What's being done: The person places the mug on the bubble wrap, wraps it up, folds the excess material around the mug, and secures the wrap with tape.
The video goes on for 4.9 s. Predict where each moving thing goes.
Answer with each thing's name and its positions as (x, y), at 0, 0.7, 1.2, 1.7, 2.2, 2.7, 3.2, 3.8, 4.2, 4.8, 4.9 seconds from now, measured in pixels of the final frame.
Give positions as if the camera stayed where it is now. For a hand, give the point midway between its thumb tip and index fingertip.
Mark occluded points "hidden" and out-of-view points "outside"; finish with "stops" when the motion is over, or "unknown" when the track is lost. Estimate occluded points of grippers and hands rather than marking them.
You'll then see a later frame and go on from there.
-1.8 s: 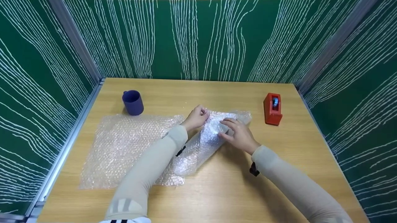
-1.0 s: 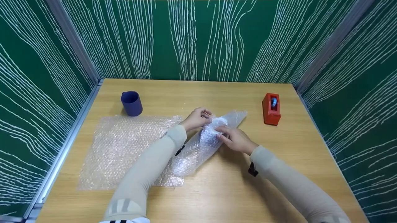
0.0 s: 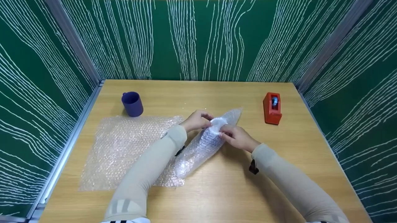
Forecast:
white mug in bubble wrap: (208, 139) (209, 139) (215, 143) stops
right hand: (227, 134) (232, 124) (232, 120) (229, 118) (227, 119) (230, 117) (231, 111) (229, 108) (229, 109) (229, 114) (229, 116)

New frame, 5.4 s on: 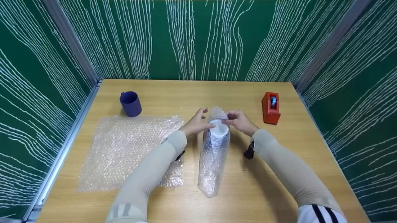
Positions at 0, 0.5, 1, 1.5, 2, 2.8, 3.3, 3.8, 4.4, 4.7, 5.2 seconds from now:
white mug in bubble wrap: (215, 145) (215, 146) (215, 147) (215, 148) (215, 144) (214, 136) stops
left hand: (220, 115) (222, 123) (223, 128) (223, 129) (223, 124) (221, 121) stops
right hand: (230, 119) (230, 120) (230, 122) (230, 129) (227, 125) (226, 119) (224, 119) (225, 119) (229, 130) (228, 141) (224, 157)

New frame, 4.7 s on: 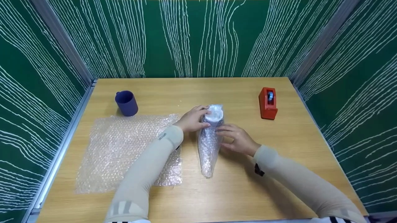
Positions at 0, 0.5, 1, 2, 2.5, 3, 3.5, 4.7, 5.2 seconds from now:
white mug in bubble wrap: (211, 133) (211, 134) (211, 131) (213, 125) stops
right hand: (226, 138) (222, 154) (220, 152) (231, 127) (230, 121) (229, 118) stops

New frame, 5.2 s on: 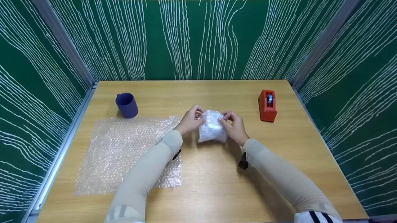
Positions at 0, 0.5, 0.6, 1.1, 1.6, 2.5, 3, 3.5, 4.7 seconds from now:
left hand: (213, 116) (222, 115) (223, 117) (225, 122) stops
right hand: (229, 118) (227, 115) (227, 115) (226, 116) (226, 118) (259, 109) (274, 105) (277, 105) (279, 105)

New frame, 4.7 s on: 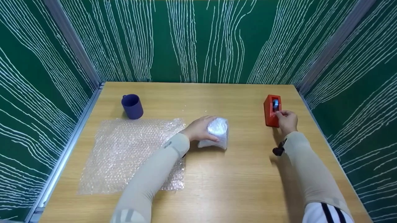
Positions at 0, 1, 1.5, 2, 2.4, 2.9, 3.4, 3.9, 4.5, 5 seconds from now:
strip of clear tape: hidden hidden (278, 114) (280, 118) (279, 122) (277, 125) (278, 124) (278, 122) stops
right hand: (285, 111) (288, 110) (292, 115) (292, 120) (289, 125) (288, 130) (289, 124) (294, 126) (284, 118) (285, 119)

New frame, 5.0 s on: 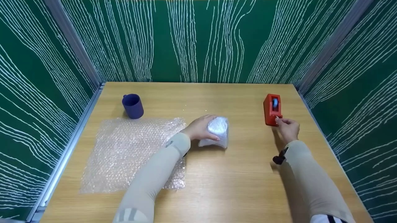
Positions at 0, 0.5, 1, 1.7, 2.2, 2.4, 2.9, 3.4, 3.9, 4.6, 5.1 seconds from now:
strip of clear tape: (277, 119) (278, 119) (279, 118) (279, 119) (278, 120) (278, 120) (261, 120) (250, 118) (240, 118) (226, 122) (223, 122)

